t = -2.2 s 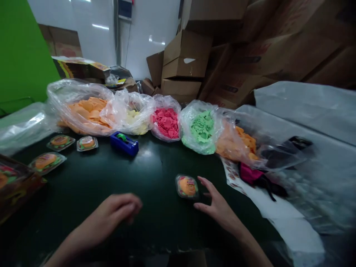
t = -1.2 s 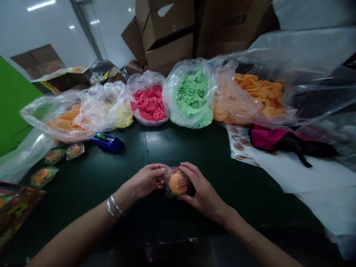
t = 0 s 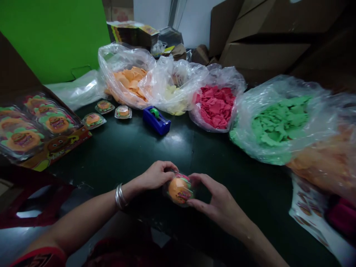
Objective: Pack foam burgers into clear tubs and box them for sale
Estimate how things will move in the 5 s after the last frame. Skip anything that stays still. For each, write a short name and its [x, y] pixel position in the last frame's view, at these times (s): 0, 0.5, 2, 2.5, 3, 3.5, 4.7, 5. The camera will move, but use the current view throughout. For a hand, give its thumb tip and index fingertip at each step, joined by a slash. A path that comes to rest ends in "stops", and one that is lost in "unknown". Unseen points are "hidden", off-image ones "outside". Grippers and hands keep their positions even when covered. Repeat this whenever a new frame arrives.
clear plastic tub with foam burger: [180, 190] [180, 182] [172, 187] [178, 191] [199, 223] [205, 204] [206, 200] [209, 198]
left hand: [176, 177]/[181, 175] [179, 168]/[178, 167] [176, 180]/[172, 173] [177, 199]/[176, 188] [202, 230]/[195, 210] [209, 213]/[201, 195] [213, 203]/[207, 192] [213, 201]/[205, 190]
right hand: [188, 199]/[187, 180] [198, 189]/[193, 177] [166, 202]/[184, 178] [171, 207]/[185, 179] [198, 245]/[205, 210] [203, 219]/[207, 198] [215, 210]/[221, 215] [226, 213]/[230, 222]

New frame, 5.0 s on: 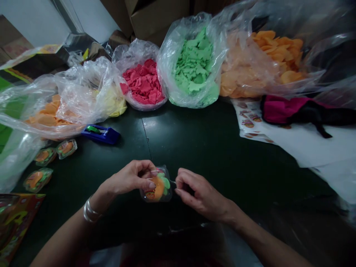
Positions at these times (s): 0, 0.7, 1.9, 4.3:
clear plastic tub with foam burger: [156, 185] [148, 194] [154, 191] [152, 192]
left hand: [157, 187]/[155, 178] [145, 218]/[147, 206] [158, 191]/[161, 194] [146, 192]/[147, 199]
right hand: [179, 186]/[183, 191] [170, 192]/[171, 193] [171, 177]/[173, 185] [181, 206]/[179, 179]

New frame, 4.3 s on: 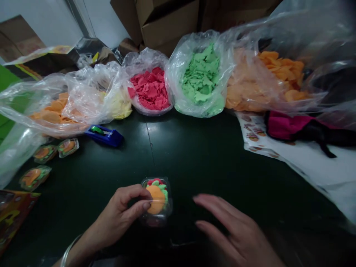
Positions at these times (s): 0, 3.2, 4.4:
clear plastic tub with foam burger: [156, 200] [158, 193] [160, 192]
left hand: [150, 200]/[151, 208] [152, 195]/[157, 182] [152, 187]/[153, 175]
right hand: [186, 217]/[184, 189] [166, 214]/[165, 173] [171, 200]/[172, 185]

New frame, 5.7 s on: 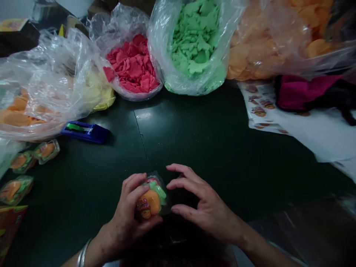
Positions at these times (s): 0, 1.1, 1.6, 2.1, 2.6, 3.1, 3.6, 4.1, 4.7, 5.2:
clear plastic tub with foam burger: [152, 198] [152, 197] [155, 196] [158, 195] [157, 201] [155, 203] [151, 213] [143, 208] outside outside
left hand: [155, 210]/[150, 187] [157, 210]/[152, 180] [159, 211]/[157, 181] [158, 211]/[157, 177] [133, 189]/[134, 167] [148, 188]/[151, 187] [139, 196]/[141, 197] [135, 189]/[135, 188] outside/[131, 263] outside
right hand: [172, 205]/[167, 192] [168, 209]/[163, 197] [169, 202]/[168, 199] [170, 200]/[165, 179] [166, 217]/[160, 180] [166, 215]/[158, 185] [168, 195]/[174, 196] [149, 180]/[169, 194] outside [193, 264]/[192, 253]

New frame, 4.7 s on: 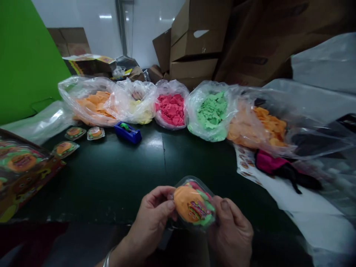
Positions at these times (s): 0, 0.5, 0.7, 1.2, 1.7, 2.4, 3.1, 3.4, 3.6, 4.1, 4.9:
clear plastic tub with foam burger: [195, 204] [183, 205] [172, 217] [178, 226] [178, 214] [194, 188] [165, 189] [157, 171] [155, 163] [149, 176] [124, 169]
left hand: [176, 198]/[175, 191] [167, 195]/[166, 193] [160, 203]/[159, 202] [167, 213]/[166, 211] [171, 195]/[170, 195] [178, 184]/[174, 187] [161, 173]/[157, 177] [151, 158]/[147, 160] [149, 153]/[146, 156] [139, 166]/[141, 166] [118, 165]/[123, 162]
right hand: [216, 196]/[214, 217] [199, 212]/[194, 219] [184, 220]/[181, 230] [190, 214]/[189, 222] [188, 192]/[191, 206] [213, 182]/[208, 190] [173, 175]/[176, 185] [162, 156]/[166, 165] [165, 163]/[168, 175] [162, 173]/[165, 187] [136, 126]/[138, 131]

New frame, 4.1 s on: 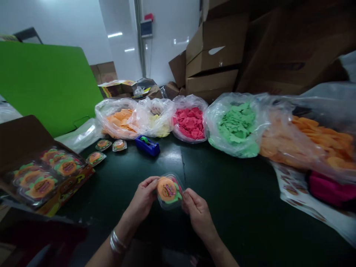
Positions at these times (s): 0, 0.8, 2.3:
clear plastic tub with foam burger: [169, 191] [144, 181] [147, 194]
left hand: [159, 179]/[160, 180] [139, 177]/[143, 174] [142, 193]/[144, 184]
right hand: [182, 189]/[186, 205] [155, 140]/[157, 144] [158, 193]/[164, 197]

